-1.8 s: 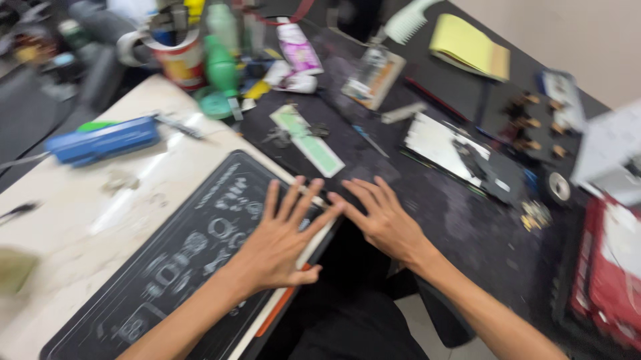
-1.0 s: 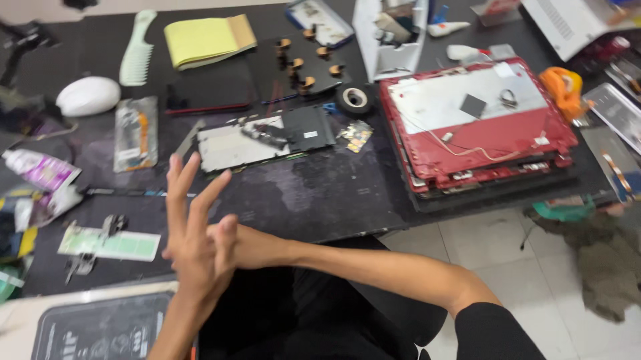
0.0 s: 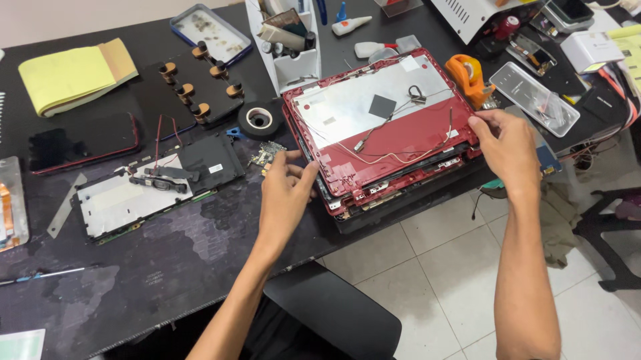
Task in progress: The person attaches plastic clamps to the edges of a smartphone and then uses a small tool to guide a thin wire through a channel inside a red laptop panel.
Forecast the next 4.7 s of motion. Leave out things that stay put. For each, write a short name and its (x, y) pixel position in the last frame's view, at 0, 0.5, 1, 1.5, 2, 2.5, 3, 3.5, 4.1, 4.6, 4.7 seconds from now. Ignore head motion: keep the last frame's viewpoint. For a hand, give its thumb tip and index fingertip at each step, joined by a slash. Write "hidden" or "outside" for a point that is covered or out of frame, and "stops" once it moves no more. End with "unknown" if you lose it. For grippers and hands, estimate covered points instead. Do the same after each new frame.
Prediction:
red laptop lid panel: (383, 122) (385, 112) (373, 61) (290, 193) (191, 355) outside outside outside outside outside outside
left hand: (315, 164)/(301, 152) (312, 153)/(309, 140) (246, 104)/(264, 93) (1, 252)/(78, 243) outside outside outside outside outside outside outside
right hand: (475, 118)/(479, 113) (489, 107)/(486, 104) (499, 75)/(492, 77) (347, 144)/(342, 148) (137, 284)/(131, 292) (179, 324)/(129, 338) (193, 320)/(139, 339) (190, 317)/(135, 337) outside outside outside

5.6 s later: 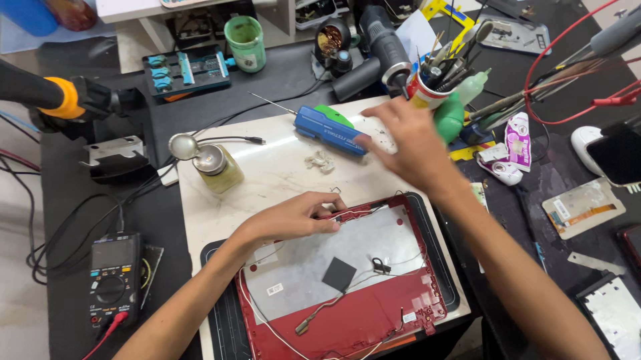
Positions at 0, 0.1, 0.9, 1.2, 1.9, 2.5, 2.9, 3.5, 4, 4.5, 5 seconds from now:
red laptop lid panel: (340, 281) (340, 282) (340, 282) (342, 280) (363, 279) (362, 275) (360, 280) (354, 282) (350, 278) stops
blue electric rotary tool: (330, 131) (327, 131) (351, 112) (360, 118) stops
thin blue-black screwdriver: (532, 230) (532, 230) (532, 230) (532, 230) (532, 230) (546, 242) (546, 241) hidden hidden hidden (541, 240)
metal tweezers: hidden hidden hidden hidden hidden hidden hidden hidden (473, 54) (447, 120) (395, 218)
left hand: (339, 229)/(342, 219) (339, 229)/(342, 220) (338, 230)/(342, 220) (340, 232)/(343, 218) (364, 221)/(361, 200) (363, 224)/(368, 196) (368, 231)/(369, 203) (362, 233)/(363, 205) (350, 201)/(348, 174) (384, 192)/(383, 156) (397, 210)/(391, 209)
right hand: (364, 139)/(369, 113) (338, 156)/(341, 120) (357, 130)/(356, 101) (365, 139)/(367, 105) (562, 194)/(566, 193) (539, 232)/(560, 246) (529, 219)/(555, 230) (469, 101)/(480, 84) (476, 62)/(479, 58) (480, 109)/(487, 103) (414, 190)/(420, 163)

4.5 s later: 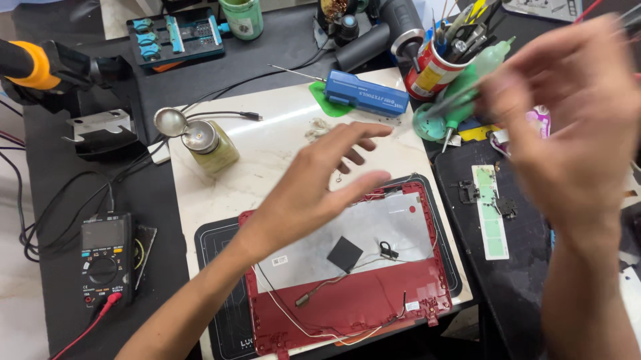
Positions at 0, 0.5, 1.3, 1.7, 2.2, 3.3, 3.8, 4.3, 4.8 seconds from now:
red laptop lid panel: (346, 268) (346, 268) (349, 277) (349, 274) (350, 279) (358, 279) (355, 273) (352, 264) (349, 261)
metal tweezers: (463, 97) (397, 206) (435, 185) (430, 190) (437, 196) (453, 195) (457, 199) (459, 186) (441, 189)
left hand: (386, 178)/(387, 137) (400, 198)/(393, 195) (377, 211)/(374, 199) (363, 208)/(366, 194) (372, 222)/(371, 212) (363, 216)/(367, 201) (358, 218)/(365, 203) (355, 215)/(363, 197) (362, 209)/(365, 195)
right hand: (503, 84)/(512, 76) (420, 175)/(428, 145) (443, 187)/(439, 177) (433, 193)/(432, 185) (439, 200)/(439, 190) (461, 198)/(463, 189) (468, 201)/(467, 191) (472, 188)/(468, 178) (433, 199)/(446, 183)

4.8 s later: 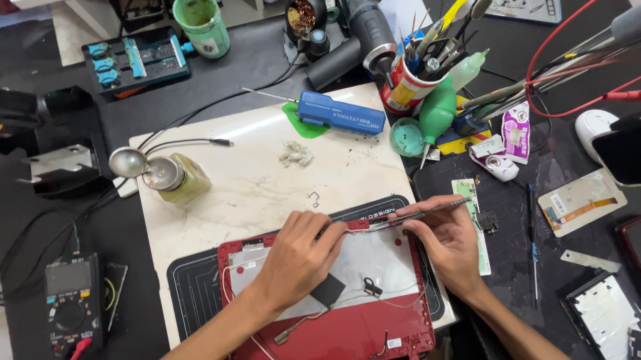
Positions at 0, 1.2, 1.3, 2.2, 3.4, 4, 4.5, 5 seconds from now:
metal tweezers: (419, 213) (416, 210) (417, 209) (428, 209) (418, 209) (418, 208) (417, 209) (405, 214)
left hand: (338, 241)/(339, 227) (353, 241)/(361, 233) (349, 242)/(359, 232) (350, 256)/(360, 237) (346, 250)/(360, 237) (344, 237)/(346, 229) (335, 255)/(344, 238) (334, 257)/(342, 234)
right hand: (411, 223)/(423, 206) (408, 219)/(417, 203) (408, 220)/(417, 204) (415, 220)/(427, 205) (405, 217)/(417, 201) (406, 218)/(418, 202) (406, 219)/(419, 203) (391, 225)/(403, 209)

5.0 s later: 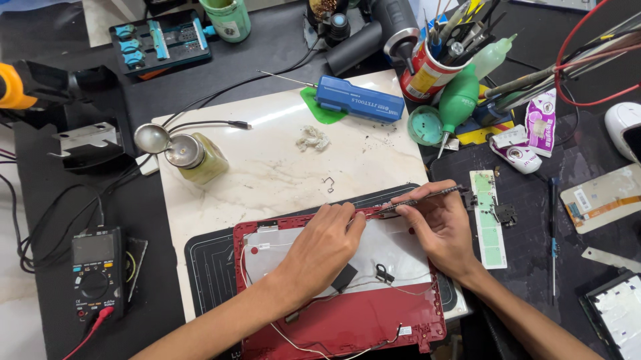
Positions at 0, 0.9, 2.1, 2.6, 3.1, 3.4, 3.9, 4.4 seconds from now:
metal tweezers: (421, 200) (423, 199) (374, 239) (372, 239) (373, 239) (373, 238) (369, 230) (369, 231)
left hand: (346, 238)/(355, 217) (327, 228)/(341, 216) (330, 223)/(331, 215) (339, 225)/(338, 217) (328, 225)/(339, 213) (334, 220)/(339, 213) (339, 214)/(334, 211) (341, 216)/(334, 210)
right hand: (405, 211)/(418, 195) (403, 213)/(415, 196) (373, 249)/(356, 214) (372, 250)/(356, 214) (372, 250)/(357, 213) (371, 248)/(354, 213) (368, 245)/(346, 208) (369, 244)/(349, 211)

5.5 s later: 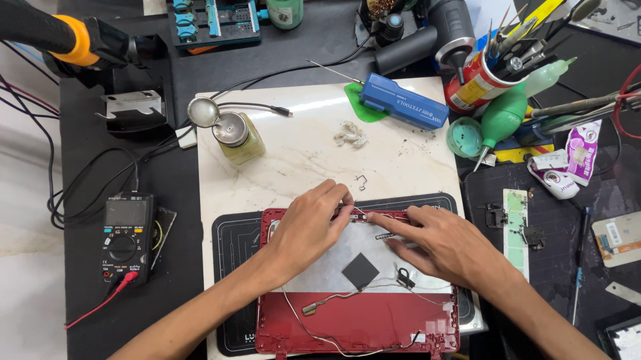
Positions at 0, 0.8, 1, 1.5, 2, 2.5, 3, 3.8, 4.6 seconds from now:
metal tweezers: (393, 235) (386, 247) (390, 241) (388, 237) (391, 239) (390, 239) (389, 241) (380, 230) hidden
left hand: (347, 209)/(344, 205) (358, 205)/(352, 200) (349, 217)/(342, 211) (346, 222)/(341, 216) (346, 215)/(340, 209) (363, 209)/(356, 206) (360, 219)/(357, 212) (338, 222)/(336, 215) (344, 222)/(340, 215)
right hand: (394, 246)/(366, 210) (388, 255)/(370, 215) (390, 249)/(372, 212) (386, 248)/(364, 209) (389, 249)/(372, 214) (389, 249)/(373, 213) (389, 250)/(374, 213) (379, 247)/(359, 209) (381, 250)/(351, 208)

